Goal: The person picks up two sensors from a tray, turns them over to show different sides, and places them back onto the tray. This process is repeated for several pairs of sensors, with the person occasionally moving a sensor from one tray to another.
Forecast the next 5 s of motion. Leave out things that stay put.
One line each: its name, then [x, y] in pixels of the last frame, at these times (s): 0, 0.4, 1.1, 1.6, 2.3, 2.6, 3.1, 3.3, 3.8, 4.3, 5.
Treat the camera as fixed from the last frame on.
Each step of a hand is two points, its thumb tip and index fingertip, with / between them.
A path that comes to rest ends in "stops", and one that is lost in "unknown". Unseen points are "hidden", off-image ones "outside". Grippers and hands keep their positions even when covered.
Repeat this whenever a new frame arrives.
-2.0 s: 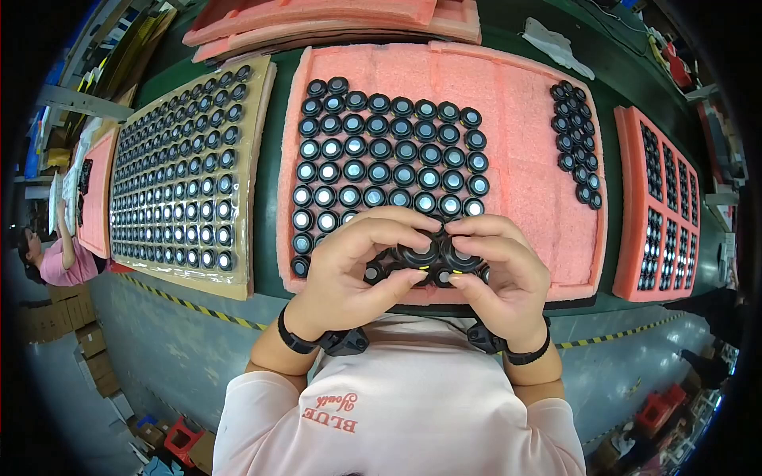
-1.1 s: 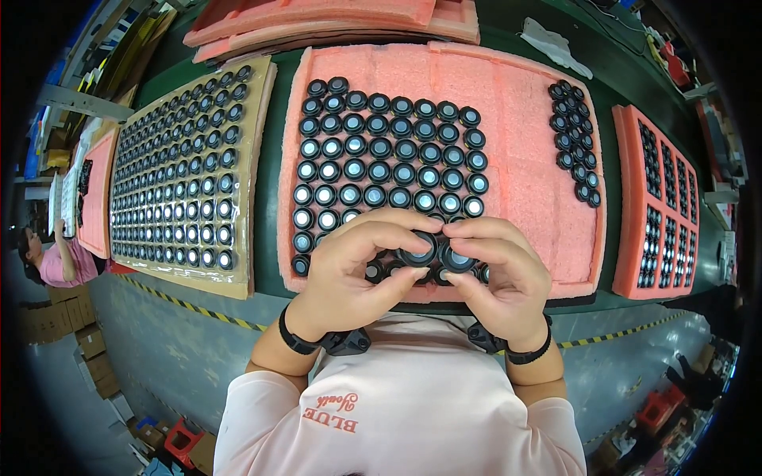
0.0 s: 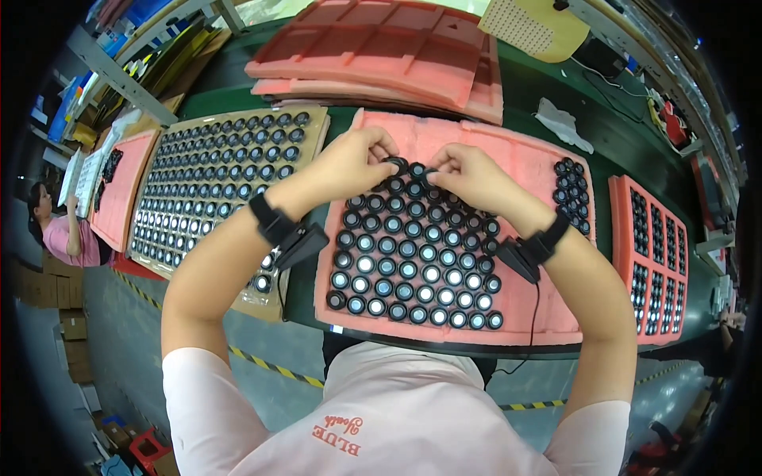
round black sensor: [394, 167] [404, 148] hidden hidden [401, 151] stops
round black sensor: [431, 177] [426, 153] stops
round black sensor: [576, 254] [576, 254] [576, 254] [576, 254] [575, 257] [584, 256] [464, 219] [455, 226] [456, 241] [459, 232] [461, 230]
round black sensor: hidden hidden hidden [576, 260] [594, 278] [596, 285] [514, 242] [498, 244] [489, 254] [485, 247] [486, 247]
left hand: [392, 169]/[391, 161] [404, 147]/[403, 140] [418, 134]/[424, 128] [564, 228]/[566, 227] [569, 259]/[576, 252] [578, 259]/[590, 252] [464, 235]/[466, 205] [452, 242]/[454, 212] [456, 262]/[460, 234] [447, 257]/[458, 214] [446, 256]/[456, 233]
right hand: [433, 181]/[432, 173] [425, 153]/[426, 148] [503, 162]/[501, 154] [584, 262]/[588, 256] [594, 280]/[597, 272] [600, 291]/[604, 271] [503, 256]/[520, 225] [483, 254]/[497, 231] [476, 259]/[488, 238] [475, 259]/[493, 225] [476, 261]/[498, 228]

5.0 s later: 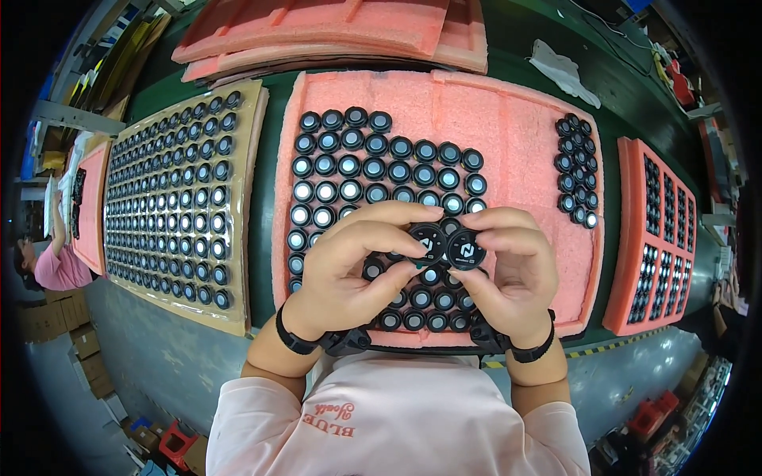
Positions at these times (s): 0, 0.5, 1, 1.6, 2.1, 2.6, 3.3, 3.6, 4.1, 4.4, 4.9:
round black sensor: [426, 243] [419, 246] [416, 255] [416, 249] [421, 244] [421, 241] [411, 196] [403, 117] [404, 121] stops
round black sensor: [466, 250] [463, 250] [469, 257] [459, 253] [462, 246] [461, 246] [466, 194] [441, 125] [430, 123] [430, 130] [430, 130]
left hand: [410, 270]/[419, 246] [421, 266]/[419, 236] [409, 263]/[422, 237] [423, 272]/[420, 235] [415, 267]/[425, 245] [418, 259]/[428, 236] [409, 201]/[410, 172] [404, 114]/[403, 104] [404, 111]/[407, 103] [405, 115]/[410, 111] [537, 163]/[539, 157]
right hand: [451, 271]/[480, 236] [457, 266]/[469, 236] [458, 268]/[458, 242] [447, 274]/[453, 234] [450, 268]/[455, 235] [456, 264]/[458, 233] [463, 202]/[462, 180] [438, 126]/[437, 114] [433, 119]/[435, 110] [443, 122]/[443, 114] [600, 216]/[598, 210]

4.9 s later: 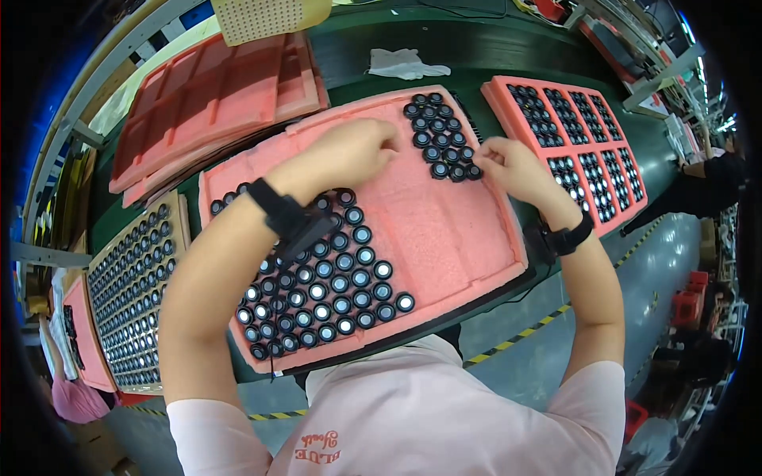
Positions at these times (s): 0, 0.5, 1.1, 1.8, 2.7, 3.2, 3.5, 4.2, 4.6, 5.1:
round black sensor: [439, 170] [440, 171] [400, 173] [284, 265] [280, 260] [283, 259] [280, 264] [281, 263] [285, 259] [285, 258]
round black sensor: [474, 171] [473, 173] [432, 197] [329, 252] [321, 251] stops
left hand: [388, 154]/[391, 148] [435, 172]/[435, 162] [401, 184]/[406, 161] [300, 276]/[289, 251] [297, 282]/[274, 239] [301, 285]/[286, 258] [300, 274]/[289, 250] [300, 280]/[289, 255] stops
right hand: [478, 163]/[477, 158] [477, 175]/[480, 163] [430, 208]/[427, 188] [334, 261]/[320, 243] [332, 270]/[321, 236] [329, 273]/[323, 242] [327, 266]/[317, 238] [325, 272]/[309, 244] stops

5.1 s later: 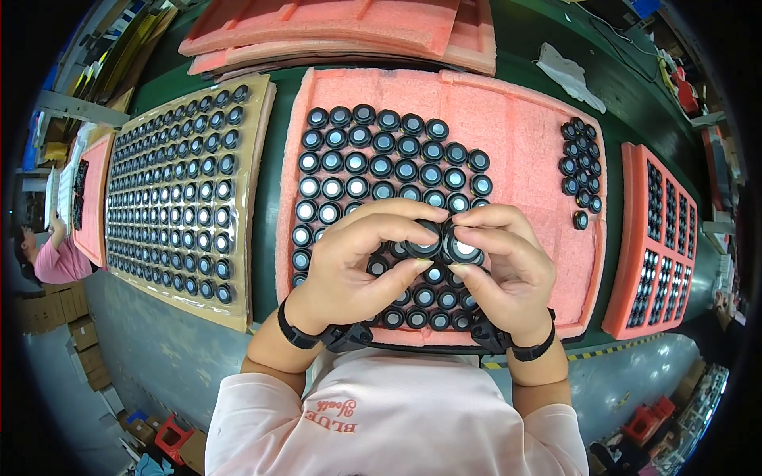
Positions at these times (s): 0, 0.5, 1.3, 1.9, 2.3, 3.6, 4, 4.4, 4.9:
round black sensor: [423, 239] [424, 243] [458, 125] [456, 129] hidden [460, 131] stops
round black sensor: [462, 244] [464, 247] [484, 134] [481, 138] hidden [482, 138] stops
round black sensor: [580, 220] [580, 220] [580, 220] [580, 220] [580, 220] [489, 229] [418, 240] [428, 251] [429, 242]
round black sensor: [594, 205] [594, 205] [594, 205] [594, 205] [594, 205] [558, 253] [478, 252] [472, 256] [471, 246]
left hand: [419, 263]/[429, 238] [423, 247]/[435, 219] [461, 126]/[455, 111] [453, 124]/[452, 117] [516, 145]/[519, 135] [488, 251]/[498, 220] [426, 256]/[424, 223] [429, 270]/[437, 234] [422, 266]/[439, 224]
right hand: [454, 268]/[457, 235] [455, 254]/[460, 223] [483, 134]/[481, 122] [480, 137]/[483, 131] [584, 180]/[580, 178] [548, 269]/[559, 239] [466, 267]/[474, 241] [460, 264]/[464, 236] [461, 267]/[472, 232]

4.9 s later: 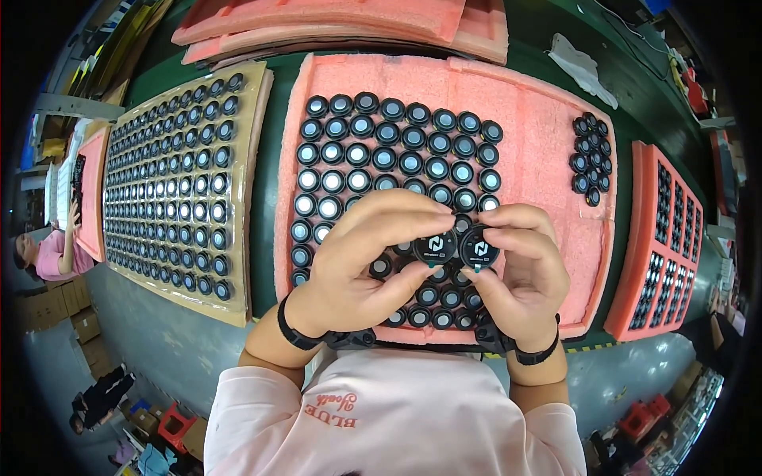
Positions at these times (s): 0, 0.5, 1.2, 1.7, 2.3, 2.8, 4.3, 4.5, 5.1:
round black sensor: [435, 244] [437, 246] [435, 251] [433, 251] [435, 239] [435, 239] [310, 86] [323, 84] hidden
round black sensor: [479, 249] [479, 250] [478, 257] [479, 258] [476, 246] [476, 247] [342, 84] [352, 82] hidden
left hand: [427, 269]/[446, 227] [420, 267]/[436, 215] [432, 260]/[440, 221] [432, 270]/[436, 238] [431, 266]/[441, 245] [433, 266]/[441, 242] [316, 82]/[315, 69] [326, 77]/[328, 67] [331, 77]/[340, 69]
right hand: [467, 269]/[481, 235] [464, 269]/[491, 235] [467, 270]/[480, 234] [466, 268]/[470, 238] [460, 271]/[466, 238] [462, 270]/[466, 237] [349, 85]/[351, 74] [354, 77]/[360, 69] [363, 77]/[367, 67]

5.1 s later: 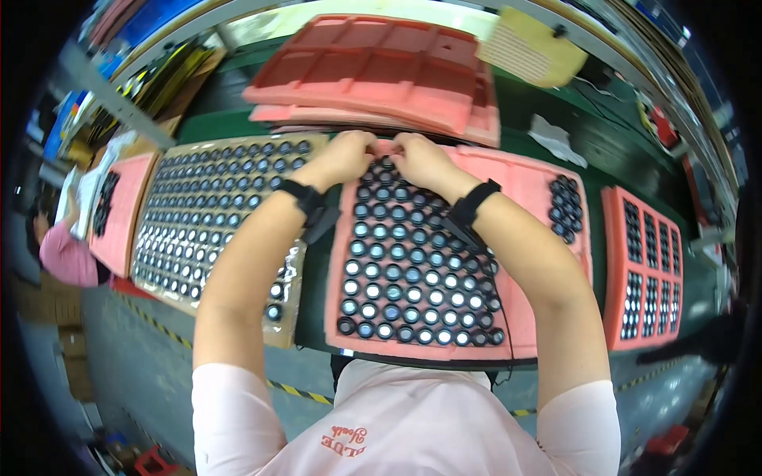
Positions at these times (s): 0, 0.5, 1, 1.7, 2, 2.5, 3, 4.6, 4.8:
round black sensor: [560, 231] [560, 231] [552, 224] [542, 237] [484, 266] [446, 265] stops
round black sensor: hidden hidden [565, 232] [565, 255] [523, 284] [482, 272] [479, 267] stops
left hand: [368, 156]/[374, 150] [504, 179]/[507, 173] [545, 220]/[546, 217] [533, 238]/[543, 228] [477, 272]/[486, 249] [447, 280]/[456, 252] [440, 284]/[451, 243] [449, 282]/[451, 257] [449, 281]/[451, 256]
right hand: [392, 158]/[394, 150] [558, 207]/[557, 201] [560, 236]/[566, 231] [559, 263]/[563, 248] [511, 297]/[520, 274] [469, 287]/[475, 260] [470, 284]/[485, 254] [467, 283]/[471, 255] [466, 284]/[474, 253]

